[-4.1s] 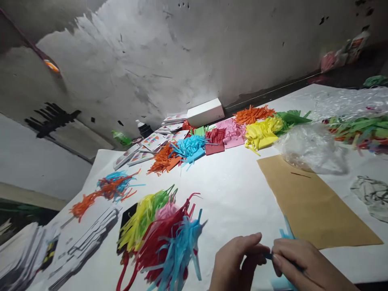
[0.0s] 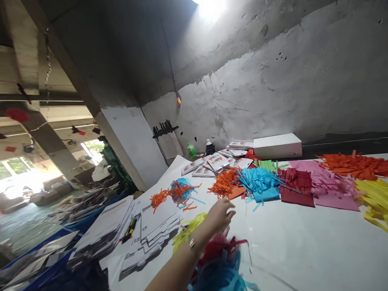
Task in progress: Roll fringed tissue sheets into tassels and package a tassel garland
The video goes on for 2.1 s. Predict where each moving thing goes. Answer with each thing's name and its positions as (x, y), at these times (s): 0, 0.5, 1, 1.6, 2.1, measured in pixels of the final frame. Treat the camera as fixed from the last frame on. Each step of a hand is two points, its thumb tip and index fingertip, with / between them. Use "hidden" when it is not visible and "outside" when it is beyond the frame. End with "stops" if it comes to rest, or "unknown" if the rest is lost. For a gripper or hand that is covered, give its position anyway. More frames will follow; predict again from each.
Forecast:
stack of orange fringed sheets: (227, 184) (233, 183) (281, 263) outside outside
left hand: (234, 214)/(236, 211) (234, 181)/(230, 177) (280, 236)/(275, 236) outside outside

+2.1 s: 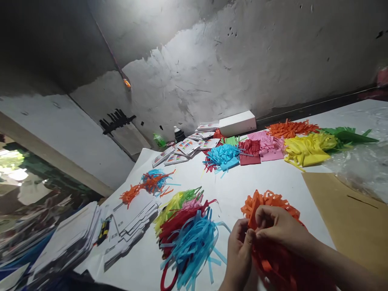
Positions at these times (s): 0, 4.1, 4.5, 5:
stack of orange fringed sheets: (274, 238) (205, 163) stops
orange fringed tissue sheet: hidden (282, 207) (304, 240) (342, 277)
orange tissue tassel: (130, 194) (152, 190) (209, 221) (209, 221)
left hand: (253, 227)/(257, 225) (172, 192)/(175, 192) (265, 250)/(256, 215) outside/(331, 256)
right hand: (258, 234)/(261, 228) (294, 191)/(289, 195) (303, 206)/(293, 205) (372, 264)/(335, 242)

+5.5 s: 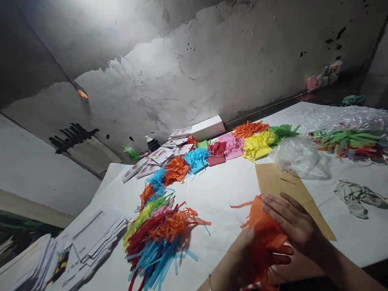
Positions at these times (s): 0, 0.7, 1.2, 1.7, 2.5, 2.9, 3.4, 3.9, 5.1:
orange fringed tissue sheet: (266, 234) (247, 248) (248, 240) (252, 237) (244, 236) (250, 248) (251, 246) (246, 253) (246, 254)
right hand: (284, 218)/(264, 205) (267, 255)/(253, 250) (260, 230)/(260, 235) (265, 225)/(259, 219) (260, 245)/(249, 242) (266, 248)/(253, 245) (263, 232)/(263, 235) (253, 250)/(253, 258) (255, 250)/(252, 264)

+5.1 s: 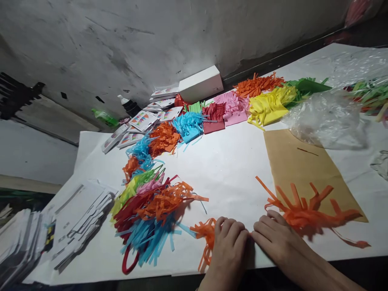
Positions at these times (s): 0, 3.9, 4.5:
orange fringed tissue sheet: (251, 234) (291, 237) (282, 252)
left hand: (244, 233)/(251, 239) (282, 238)/(282, 234) (271, 252)/(275, 251)

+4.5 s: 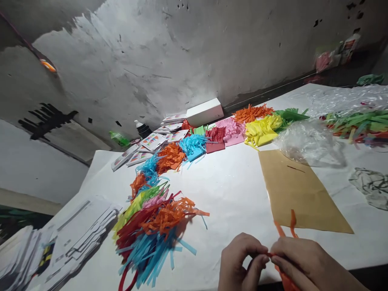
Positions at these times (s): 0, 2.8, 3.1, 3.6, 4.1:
orange fringed tissue sheet: (273, 256) (170, 241) (166, 242) (165, 262) hidden
bunch of multicolored tassels: (141, 218) (141, 218) (138, 229) (139, 245) (143, 241)
left hand: (263, 256)/(267, 255) (165, 261)/(165, 236) (157, 274)/(151, 241) (143, 282)/(151, 260) unknown
right hand: (272, 255)/(275, 274) (189, 214)/(178, 210) (152, 205)/(148, 197) (153, 239)/(151, 229) (149, 226)/(150, 219)

